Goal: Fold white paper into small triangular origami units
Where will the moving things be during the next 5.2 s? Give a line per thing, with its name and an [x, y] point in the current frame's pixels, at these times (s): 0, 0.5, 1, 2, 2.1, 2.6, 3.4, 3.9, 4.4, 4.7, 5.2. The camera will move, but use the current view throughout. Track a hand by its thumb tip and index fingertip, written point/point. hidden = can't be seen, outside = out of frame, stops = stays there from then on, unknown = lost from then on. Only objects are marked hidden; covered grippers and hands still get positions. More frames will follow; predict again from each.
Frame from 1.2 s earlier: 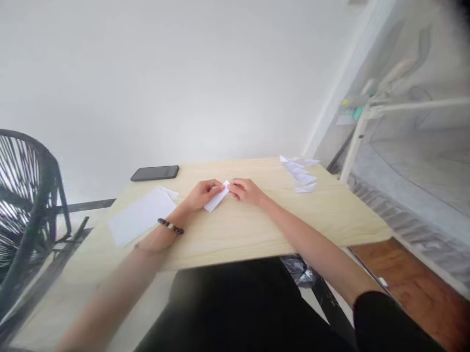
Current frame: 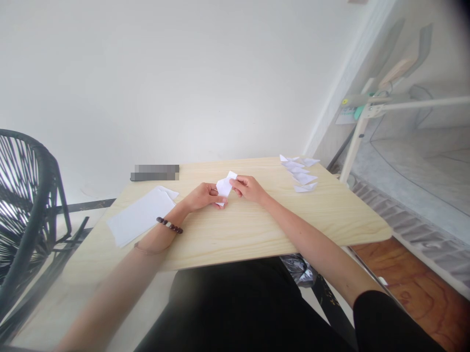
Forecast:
partly folded white origami paper: [225, 188] [222, 193] [218, 191] [211, 199] [212, 199] [213, 197] [215, 195] [214, 195] [214, 197] [214, 197] [218, 189]
left hand: [227, 201]/[228, 198] [225, 189]/[227, 196] [222, 182]/[225, 190] [221, 188]/[223, 195] [221, 187]/[223, 194] [223, 185]/[224, 191] [224, 186]/[225, 190] [223, 187]/[225, 192] [224, 188]/[225, 193] [224, 188]/[226, 192] [226, 179]/[225, 183]
right hand: [232, 181]/[236, 191] [231, 184]/[236, 192] [229, 180]/[227, 178] [229, 192]/[224, 193] [229, 189]/[225, 189] [230, 190]/[230, 194] [230, 188]/[229, 194] [230, 189]/[230, 195] [228, 190]/[229, 196] [229, 190]/[229, 195] [231, 181]/[231, 187]

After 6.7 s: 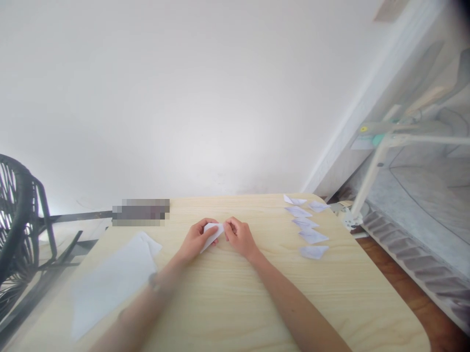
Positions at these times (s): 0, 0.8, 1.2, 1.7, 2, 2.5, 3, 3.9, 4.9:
partly folded white origami paper: [214, 234] [209, 245] [206, 253] [206, 255] [206, 255] [207, 254] [207, 255] [210, 253] [205, 263]
left hand: [218, 228]/[219, 227] [215, 243]/[218, 235] [215, 250]/[218, 244] [216, 250]/[218, 247] [216, 250]/[218, 247] [215, 247]/[218, 243] [215, 246]/[217, 243] [215, 245]/[219, 238] [216, 251]/[218, 250]
right hand: [226, 225]/[225, 232] [224, 235]/[222, 243] [221, 244]/[221, 250] [222, 246]/[222, 252] [222, 245]/[222, 251] [221, 246]/[222, 252] [221, 246]/[223, 253] [226, 242]/[228, 252] [221, 252]/[228, 260]

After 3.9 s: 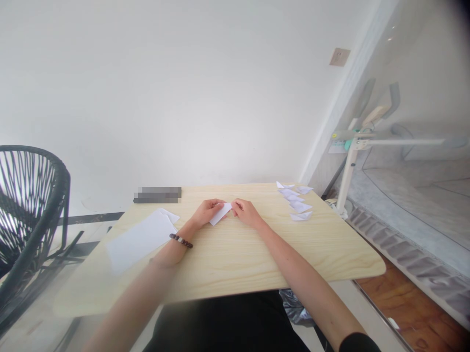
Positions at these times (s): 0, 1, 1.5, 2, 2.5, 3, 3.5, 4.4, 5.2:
partly folded white origami paper: [221, 213] [218, 219] [219, 216] [225, 207] [224, 207] [222, 202] [222, 201] [225, 203] [228, 201]
right hand: [233, 204]/[235, 213] [230, 209]/[236, 217] [232, 205]/[235, 214] [239, 198]/[240, 207] [238, 200]/[238, 207] [238, 200]/[235, 200] stops

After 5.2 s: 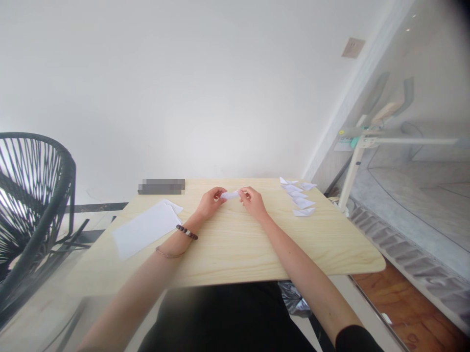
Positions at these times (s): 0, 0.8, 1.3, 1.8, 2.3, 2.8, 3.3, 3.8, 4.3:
right hand: [241, 192]/[238, 194] [239, 194]/[236, 194] [238, 194]/[235, 192] [235, 197]/[232, 192] [234, 200]/[233, 197] [235, 200]/[234, 197] [237, 196]/[235, 194] stops

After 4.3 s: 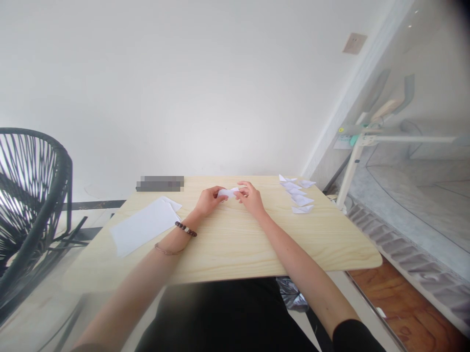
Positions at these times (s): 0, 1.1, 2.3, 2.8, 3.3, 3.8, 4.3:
partly folded white origami paper: [229, 192] [228, 196] [223, 202] stops
right hand: [236, 193]/[238, 185] [237, 192]/[237, 192] [233, 196]/[232, 196] [233, 198]/[233, 204] [233, 199]/[231, 200] [233, 198]/[232, 201] [234, 198]/[231, 196]

